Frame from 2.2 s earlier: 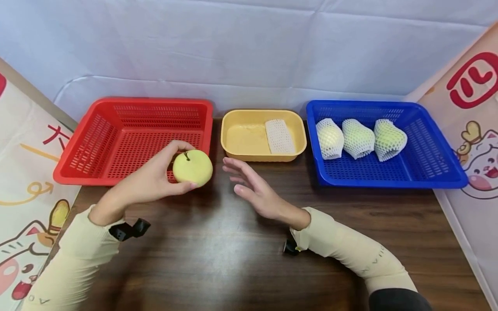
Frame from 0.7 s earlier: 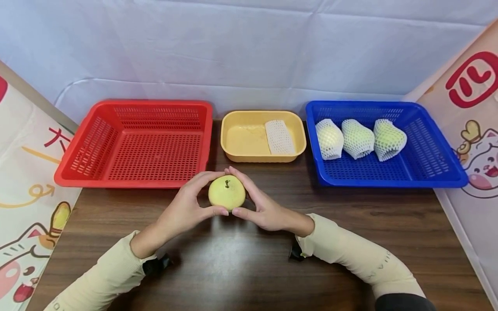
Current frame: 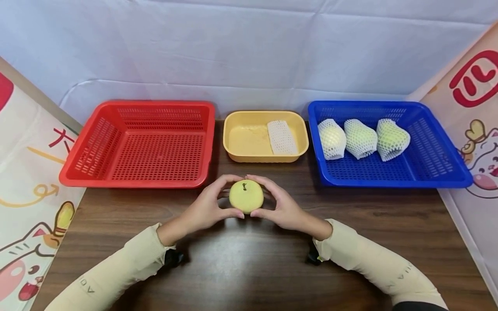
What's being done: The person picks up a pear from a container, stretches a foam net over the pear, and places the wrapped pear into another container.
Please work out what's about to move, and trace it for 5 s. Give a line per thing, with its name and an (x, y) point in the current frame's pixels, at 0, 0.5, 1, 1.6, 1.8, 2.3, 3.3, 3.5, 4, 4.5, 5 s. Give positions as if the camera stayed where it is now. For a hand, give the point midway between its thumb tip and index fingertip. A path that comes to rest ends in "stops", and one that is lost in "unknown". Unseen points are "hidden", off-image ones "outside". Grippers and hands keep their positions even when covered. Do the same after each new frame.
yellow-green pear: (246, 196) (261, 196) (266, 195) (267, 194) (266, 193) stops
left hand: (249, 198) (264, 196) (269, 194) (269, 192) stops
right hand: (255, 194) (270, 195) (274, 194) (274, 193) (274, 192) (274, 189) (278, 186) (285, 177) (292, 154) (295, 127) (297, 118)

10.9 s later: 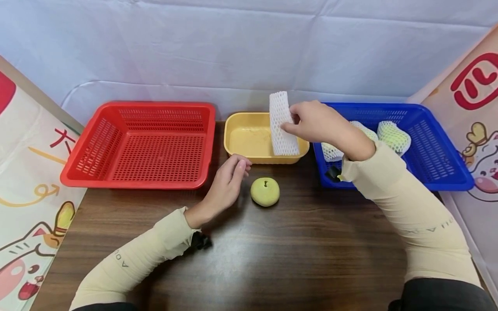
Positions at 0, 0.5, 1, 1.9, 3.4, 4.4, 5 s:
white foam net sleeve: hidden (272, 121) (273, 129) (262, 153) (257, 178) (265, 172) (267, 183)

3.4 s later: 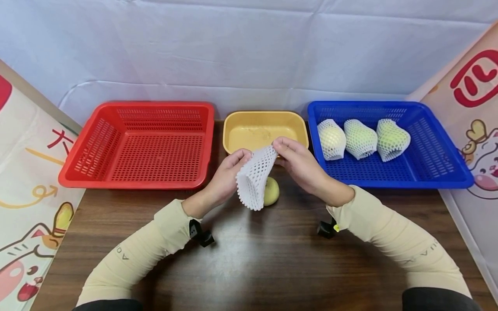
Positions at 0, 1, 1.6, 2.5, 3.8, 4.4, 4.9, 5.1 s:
white foam net sleeve: (256, 177) (264, 171) (266, 183) (266, 187) (264, 182) stops
left hand: (258, 158) (253, 153) (257, 170) (257, 176) (255, 177) (257, 175) (262, 184) (266, 187)
right hand: (278, 148) (278, 155) (279, 166) (280, 175) (283, 172) (275, 185) stops

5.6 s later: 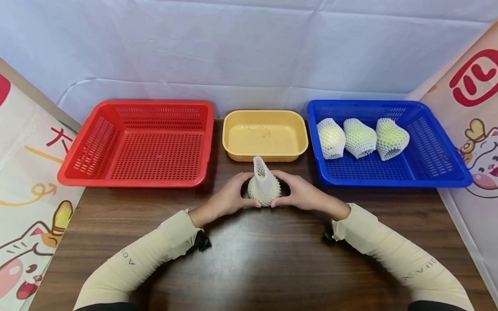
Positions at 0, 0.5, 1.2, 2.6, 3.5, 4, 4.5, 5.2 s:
yellow-green pear: (265, 190) (264, 190) (264, 190) (265, 185) (264, 181) (266, 180) (267, 180) (289, 168)
white foam net sleeve: (265, 184) (264, 186) (264, 187) (265, 184) (264, 180) (266, 179) (267, 180) (289, 167)
left hand: (264, 189) (265, 191) (266, 190) (268, 187) (268, 185) (268, 184) (269, 185) (272, 171)
right hand: (274, 188) (275, 189) (273, 189) (274, 185) (274, 181) (274, 177) (274, 180) (297, 166)

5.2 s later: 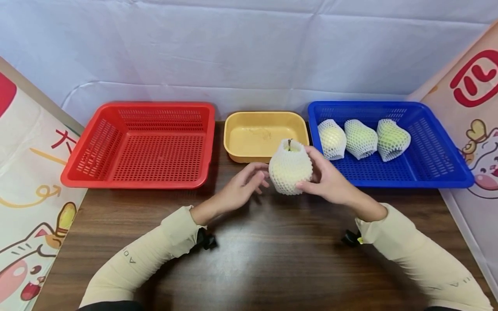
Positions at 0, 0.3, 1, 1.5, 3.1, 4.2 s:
yellow-green pear: (290, 169) (313, 157) (350, 142) (364, 142) (349, 167) (347, 167)
white foam net sleeve: (290, 168) (313, 156) (349, 141) (363, 142) (350, 168) (349, 168)
left hand: (273, 172) (278, 167) (319, 170) (330, 172) stops
right hand: (298, 167) (321, 157) (356, 141) (370, 142) (354, 168) (351, 164)

